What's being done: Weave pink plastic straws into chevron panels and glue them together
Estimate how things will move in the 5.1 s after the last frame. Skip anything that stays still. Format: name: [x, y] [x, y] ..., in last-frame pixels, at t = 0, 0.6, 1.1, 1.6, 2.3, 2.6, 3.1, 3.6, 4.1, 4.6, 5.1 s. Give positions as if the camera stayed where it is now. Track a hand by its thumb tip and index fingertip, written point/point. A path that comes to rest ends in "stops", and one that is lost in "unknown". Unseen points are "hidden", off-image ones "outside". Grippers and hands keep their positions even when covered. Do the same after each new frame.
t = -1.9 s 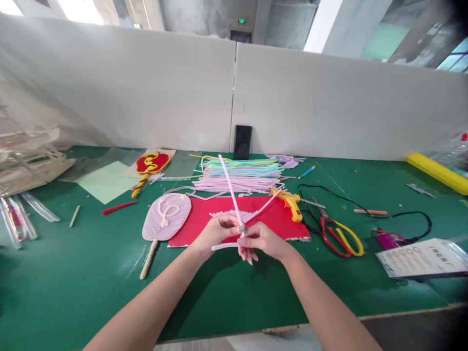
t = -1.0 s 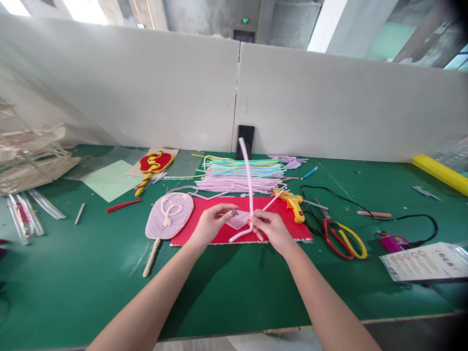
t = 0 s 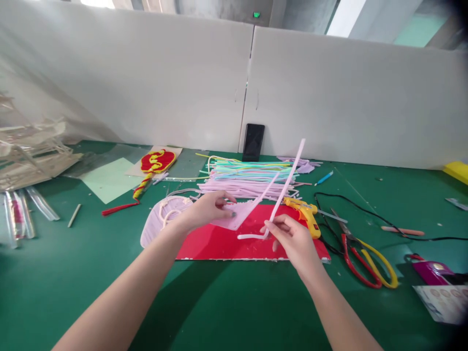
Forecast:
bent pink straw: [281, 199] [258, 208] [268, 206] [271, 205] [271, 205] [275, 206] [286, 202] [308, 208] [306, 219] [305, 222] [297, 214]
pink chevron panel: [235, 215] [241, 218] [247, 221] [249, 220] [249, 221] [251, 219] [258, 211] [267, 205] [258, 208] stops
left hand: [235, 214]/[236, 205] [243, 218]/[240, 211] [248, 216]/[245, 220] [247, 214]/[241, 219] [246, 228]/[245, 229] [240, 233]/[243, 231] [239, 210]/[239, 200] [254, 222]/[253, 221] [252, 223]/[253, 223] stops
right hand: [267, 222]/[269, 227] [254, 228]/[258, 231] [258, 224]/[259, 228] [258, 223]/[258, 226] [259, 224]/[259, 227] [258, 224]/[259, 226] [264, 219]/[264, 218] [274, 215]/[272, 217] [265, 219]/[262, 220] [264, 220]/[261, 220] [267, 218]/[266, 219]

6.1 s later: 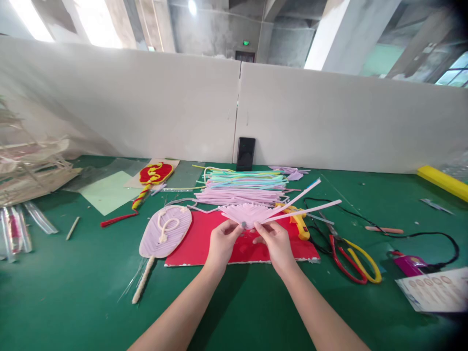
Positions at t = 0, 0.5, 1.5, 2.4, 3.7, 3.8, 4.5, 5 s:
left hand: [244, 226]/[243, 230] [244, 224]/[242, 227] [246, 225]/[243, 224] [248, 227]/[246, 227] [246, 226]/[243, 226] [243, 224]/[240, 226] [233, 216]/[234, 218] [230, 215]/[232, 216]
right hand: [256, 224]/[256, 224] [254, 224]/[253, 223] [267, 216]/[264, 222] [256, 223]/[257, 232] [258, 221]/[259, 232] stops

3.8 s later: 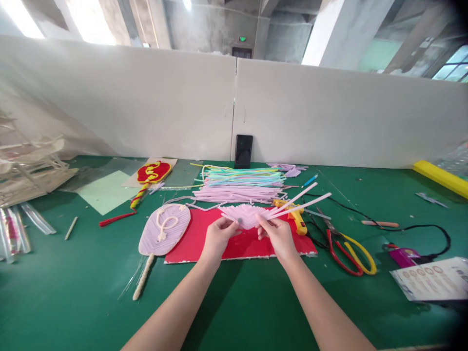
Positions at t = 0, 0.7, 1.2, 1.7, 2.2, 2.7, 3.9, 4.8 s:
left hand: [241, 220]/[239, 222] [232, 213]/[233, 215] [229, 212]/[230, 213] [227, 211]/[226, 213] [228, 212]/[227, 213] [227, 213]/[226, 212] [226, 211]/[225, 216] [246, 223]/[242, 225]

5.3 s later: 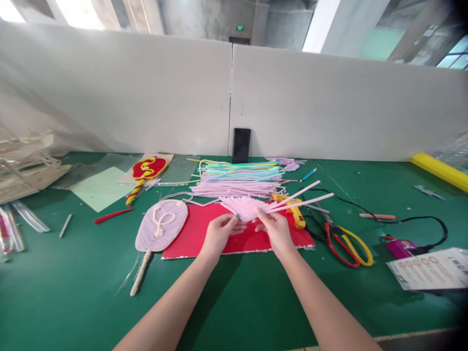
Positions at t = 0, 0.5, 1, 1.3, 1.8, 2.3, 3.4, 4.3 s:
bent pink straw: [279, 210] [281, 208] [280, 209] [279, 210] [278, 209] [278, 209] [267, 209] [260, 214]
pink chevron panel: [246, 208] [246, 207] [244, 210] [244, 210] [244, 211] [244, 212] [239, 213] [241, 236]
left hand: [241, 216]/[240, 220] [240, 216]/[240, 219] [231, 209]/[232, 215] [231, 210]/[231, 215] [228, 208]/[230, 213] [230, 208]/[230, 211] [241, 217]/[239, 217] [241, 238]/[232, 241]
right hand: [256, 211]/[255, 214] [257, 211]/[255, 212] [256, 212]/[254, 214] [255, 212]/[254, 215] [255, 213]/[253, 217] [256, 213]/[253, 216] [254, 212]/[254, 215] [248, 224]/[248, 228]

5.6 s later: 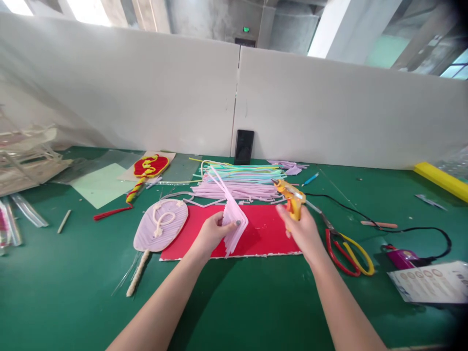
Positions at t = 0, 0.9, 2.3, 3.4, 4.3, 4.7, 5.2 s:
bent pink straw: [235, 203] [243, 208] [226, 202] [226, 202] [228, 203] [229, 202] [232, 202]
yellow hot glue gun: [292, 196] [267, 214] [264, 215] [265, 213] [272, 208] [275, 206] [277, 205]
left hand: [240, 222]/[236, 218] [246, 228]/[245, 224] [230, 214]/[232, 214] [232, 215]/[233, 215] [235, 217]/[235, 217] [234, 218]/[236, 217] [236, 221]/[239, 219]
right hand: [280, 208]/[285, 211] [256, 227]/[261, 224] [264, 229]/[267, 220] [267, 227]/[269, 221] [272, 223]/[275, 217] [274, 221]/[278, 217] [276, 219]/[280, 217]

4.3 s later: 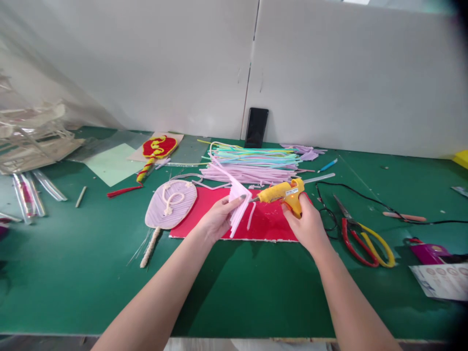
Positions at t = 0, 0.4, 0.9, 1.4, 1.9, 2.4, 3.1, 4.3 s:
bent pink straw: [238, 184] [240, 184] [243, 184] [247, 186] [248, 187] [252, 189] [255, 192] [241, 184]
pink chevron panel: [238, 200] [238, 201] [242, 203] [245, 205] [246, 206] [249, 208] [250, 211] [236, 196]
yellow hot glue gun: [286, 192] [290, 190] [293, 188] [293, 188] [293, 189] [293, 188] [294, 188] [305, 197]
left hand: [245, 199]/[245, 199] [245, 200]/[247, 200] [247, 203]/[250, 202] [252, 206]/[253, 205] [253, 208]/[254, 207] [255, 211]/[254, 210] [257, 214]/[256, 213] [243, 194]/[242, 194]
right hand: [285, 208]/[288, 202] [287, 206]/[291, 202] [289, 204]/[294, 202] [290, 205]/[295, 202] [290, 205]/[296, 204] [291, 205]/[296, 202] [292, 204]/[296, 202] [302, 199]/[314, 197]

